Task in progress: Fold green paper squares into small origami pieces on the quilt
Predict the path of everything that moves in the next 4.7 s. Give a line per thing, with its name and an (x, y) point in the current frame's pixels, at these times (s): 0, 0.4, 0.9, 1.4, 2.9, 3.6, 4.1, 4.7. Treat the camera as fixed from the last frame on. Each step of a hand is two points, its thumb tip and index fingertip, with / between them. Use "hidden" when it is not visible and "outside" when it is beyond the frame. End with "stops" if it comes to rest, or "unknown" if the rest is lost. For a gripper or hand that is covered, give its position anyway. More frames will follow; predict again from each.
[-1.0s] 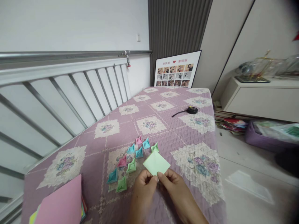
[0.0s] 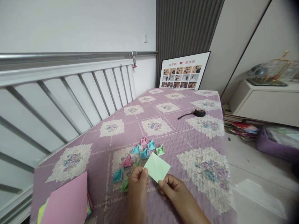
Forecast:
light green folded origami paper: (157, 167) (160, 166) (158, 168) (159, 169) (163, 172) (164, 180) (164, 183) (155, 197)
left hand: (146, 168)/(145, 177) (149, 168)/(151, 175) (160, 177)/(161, 177) (162, 179)/(162, 178) (163, 182)/(165, 172) (162, 183)/(163, 176) (162, 186)/(165, 179) (147, 189)/(148, 190)
right hand: (158, 178)/(165, 191) (160, 176)/(166, 189) (165, 173)/(169, 183) (168, 172)/(171, 181) (167, 173)/(168, 178) (164, 177)/(162, 178) (167, 174)/(167, 181) (157, 183)/(159, 189)

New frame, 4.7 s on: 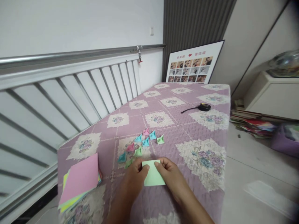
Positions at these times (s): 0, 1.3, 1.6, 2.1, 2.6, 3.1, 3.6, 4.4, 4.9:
light green folded origami paper: (153, 173) (126, 212) stops
left hand: (147, 167)/(147, 169) (118, 214)/(120, 205) (118, 213)/(121, 204) (117, 213)/(120, 210) (115, 211)/(118, 215) (115, 218)/(116, 221) (114, 221)/(117, 222) outside/(125, 219) outside/(128, 216)
right hand: (155, 162)/(156, 167) (130, 209)/(125, 197) (131, 207)/(126, 191) (130, 208)/(128, 207) (130, 208)/(130, 212) (131, 211)/(134, 219) (134, 211)/(133, 222) (135, 211)/(135, 223) (136, 210)/(136, 221)

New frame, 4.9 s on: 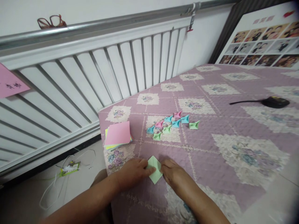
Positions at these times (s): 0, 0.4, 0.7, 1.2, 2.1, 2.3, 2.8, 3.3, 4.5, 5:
left hand: (148, 173)/(155, 171) (148, 174)/(155, 171) (147, 174)/(153, 170) (142, 174)/(150, 168) (149, 167)/(150, 169) (147, 168)/(148, 164) (146, 168)/(150, 163) (147, 169)/(152, 169) (154, 169)/(154, 172) (153, 174)/(155, 173)
right hand: (163, 170)/(162, 176) (160, 164)/(160, 166) (159, 164)/(158, 167) (157, 165)/(162, 167) (165, 166)/(169, 169) (169, 166)/(172, 168) (159, 164)/(159, 164) (160, 165)/(160, 166) (164, 169)/(163, 173) (164, 171)/(162, 175)

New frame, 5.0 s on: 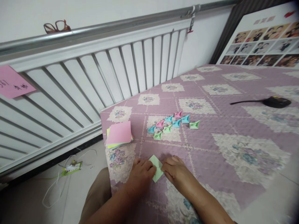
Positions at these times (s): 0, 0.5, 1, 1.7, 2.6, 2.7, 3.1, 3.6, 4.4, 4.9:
light green folded origami paper: (156, 168) (155, 167) (154, 166) (154, 166) (151, 166) (151, 166) (152, 168) (155, 168) (153, 171) (139, 190)
left hand: (154, 172)/(156, 171) (154, 181)/(158, 173) (148, 186)/(157, 176) (151, 188)/(157, 178) (148, 193)/(156, 179) (148, 195)/(155, 179) (145, 188)/(151, 171) (152, 171)/(149, 158) (149, 168)/(150, 165) (133, 186)/(135, 189)
right hand: (164, 169)/(163, 173) (164, 170)/(163, 175) (162, 164)/(164, 165) (159, 162)/(164, 148) (157, 168)/(159, 157) (158, 168)/(160, 158) (160, 170)/(160, 159) (160, 170)/(160, 158) (154, 173)/(153, 169) (145, 192)/(140, 194)

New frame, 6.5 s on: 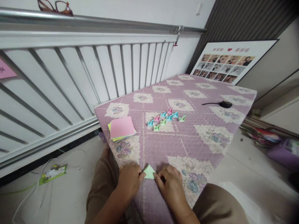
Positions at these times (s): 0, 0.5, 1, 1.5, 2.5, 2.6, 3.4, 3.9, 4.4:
left hand: (143, 173)/(140, 176) (144, 173)/(140, 176) (143, 173)/(140, 175) (150, 178)/(153, 177) (141, 174)/(147, 172) (140, 174)/(146, 172) (147, 186)/(151, 177) (147, 187)/(151, 179) (137, 188)/(141, 180)
right hand: (155, 173)/(159, 179) (155, 173)/(159, 179) (156, 173)/(159, 179) (157, 173)/(159, 176) (150, 184)/(145, 177) (150, 185)/(145, 177) (162, 186)/(156, 178) (151, 182)/(144, 174) (153, 181)/(147, 173)

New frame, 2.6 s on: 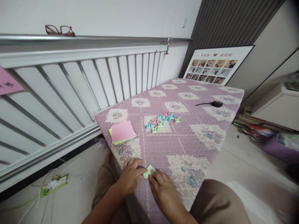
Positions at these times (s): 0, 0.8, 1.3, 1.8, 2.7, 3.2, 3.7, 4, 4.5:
left hand: (142, 174)/(148, 171) (149, 185)/(153, 176) (149, 186)/(153, 178) (141, 187)/(144, 180) (144, 176)/(144, 176) (146, 170)/(148, 169) (150, 178)/(149, 175) (151, 182)/(153, 176) (145, 175)/(148, 174)
right hand: (152, 183)/(147, 176) (164, 183)/(157, 176) (153, 181)/(146, 173) (155, 180)/(149, 172) (152, 175)/(150, 177) (155, 169)/(152, 173) (157, 171)/(157, 177) (155, 174)/(157, 181) (154, 175)/(156, 182)

